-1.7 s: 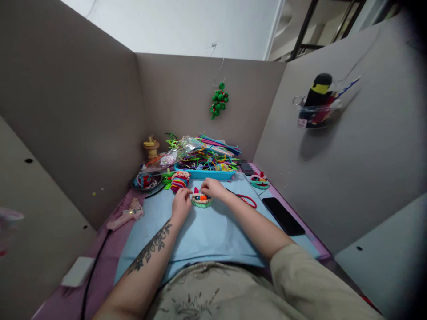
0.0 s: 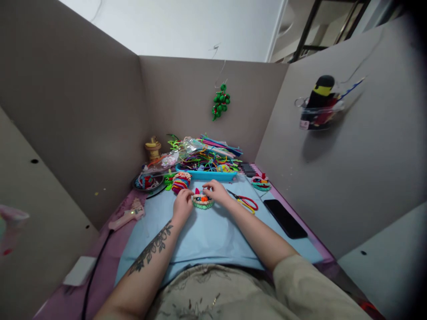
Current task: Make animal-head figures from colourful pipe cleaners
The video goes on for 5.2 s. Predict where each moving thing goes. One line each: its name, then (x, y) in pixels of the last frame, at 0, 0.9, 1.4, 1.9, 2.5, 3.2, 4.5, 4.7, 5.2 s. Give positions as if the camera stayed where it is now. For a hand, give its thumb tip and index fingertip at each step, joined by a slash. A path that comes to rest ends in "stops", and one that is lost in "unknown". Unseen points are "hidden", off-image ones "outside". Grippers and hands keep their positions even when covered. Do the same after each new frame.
right hand: (204, 191)/(203, 188) (205, 191)/(203, 193) (205, 190)/(204, 188) (203, 191)/(204, 193) (205, 189)/(204, 187) (204, 191)/(204, 192) (208, 187)/(206, 185) (218, 185)/(215, 181) (215, 203)/(211, 190)

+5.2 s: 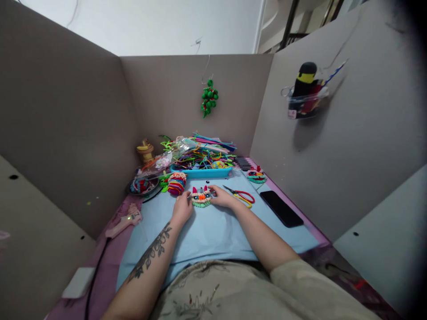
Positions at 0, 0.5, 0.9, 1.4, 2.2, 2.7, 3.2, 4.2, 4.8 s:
green and white pipe-cleaner animal head: (201, 198) (201, 195) (194, 187) (201, 191) (204, 199) (204, 200) (204, 199) (201, 190) (246, 175)
left hand: (191, 201)/(192, 194) (193, 199)/(191, 192) (188, 193)/(186, 187) (195, 198)/(193, 188) (193, 194)/(193, 192) (194, 194)/(194, 195) (192, 193)/(193, 192) (195, 197)/(193, 187) (197, 198)/(196, 192)
right hand: (212, 201)/(207, 188) (207, 198)/(206, 184) (206, 194)/(203, 185) (213, 188)/(209, 180) (209, 190)/(205, 185) (207, 191)/(205, 187) (208, 189)/(207, 186) (209, 189)/(207, 181) (252, 174)/(255, 171)

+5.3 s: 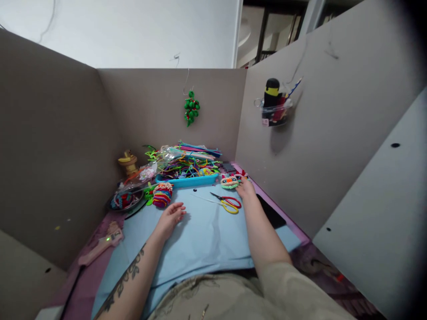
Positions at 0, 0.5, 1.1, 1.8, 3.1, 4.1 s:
orange and red striped pipe-cleaner animal head: (162, 195) (162, 195) (162, 195) (162, 195) (161, 196) (180, 199)
left hand: (184, 209)/(182, 204) (184, 209)/(183, 205) (183, 208)/(183, 205) (182, 208)/(183, 204) (163, 204)/(155, 194) (174, 206)/(172, 198)
right hand: (241, 177)/(239, 176) (236, 175)/(229, 177) (208, 188)/(215, 185) (211, 190)/(216, 188) (208, 198)/(205, 195) (181, 211)/(184, 193)

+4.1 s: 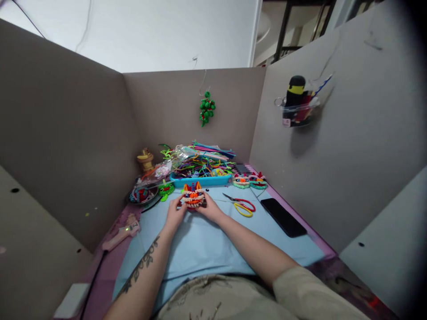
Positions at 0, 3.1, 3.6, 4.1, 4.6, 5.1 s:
orange and red striped pipe-cleaner animal head: (193, 196) (268, 171) (268, 178) stops
left hand: (188, 204)/(185, 196) (196, 209)/(198, 204) (196, 210)/(199, 205) stops
right hand: (194, 208)/(197, 191) (260, 178)/(277, 177) (258, 181)/(282, 182) (262, 180)/(273, 173) (261, 180)/(275, 174) (267, 179)/(281, 174)

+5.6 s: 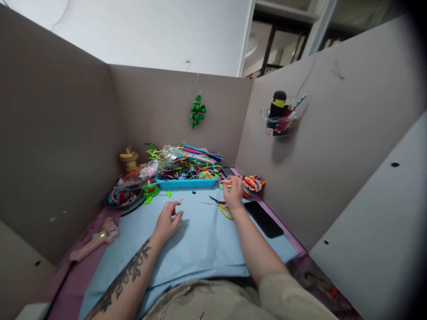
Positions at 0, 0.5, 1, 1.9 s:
small black craft eye: (194, 191) (194, 192) (170, 196) (154, 203)
left hand: (180, 212)/(181, 205) (155, 206)/(148, 200) (150, 208)/(145, 207) (152, 210)/(147, 210)
right hand: (226, 185)/(228, 177) (195, 191)/(194, 188) (172, 197)/(171, 195) (198, 159)/(195, 156)

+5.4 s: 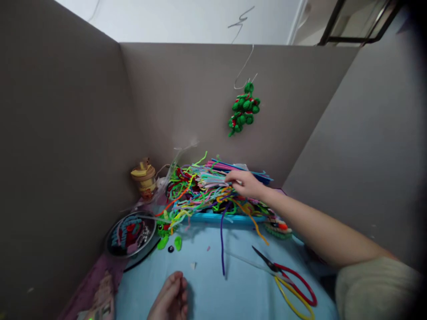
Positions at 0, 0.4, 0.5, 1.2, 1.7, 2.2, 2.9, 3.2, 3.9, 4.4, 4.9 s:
bundle of straight pastel pipe cleaners: (217, 179) (217, 176) (217, 177) (226, 171) (234, 160) (230, 157) (237, 159) (242, 152) (220, 175) (220, 170) hidden
tangle of green and multicoloured pipe cleaners: (204, 199) (204, 199) (204, 199) (215, 198) (222, 201) (225, 201) (243, 222) (243, 222) (243, 222) (217, 245) (217, 171)
left hand: (184, 279)/(179, 275) (247, 267)/(242, 262) (244, 242)/(241, 236) (212, 218)/(220, 211) (225, 216)/(224, 216) (219, 215)/(224, 199) (227, 207)/(232, 190) (207, 189)/(220, 171) (207, 200)/(217, 189) (201, 202)/(209, 190) (176, 178)/(175, 173)
right hand: (233, 184)/(223, 183) (231, 183)/(226, 172) (230, 184)/(224, 175) (228, 180)/(225, 165) (237, 163)/(232, 156) (234, 161)/(229, 152) (241, 163)/(237, 153) (245, 157)/(242, 149) (219, 178)/(217, 167) (231, 257)/(217, 240) (216, 181)/(210, 166)

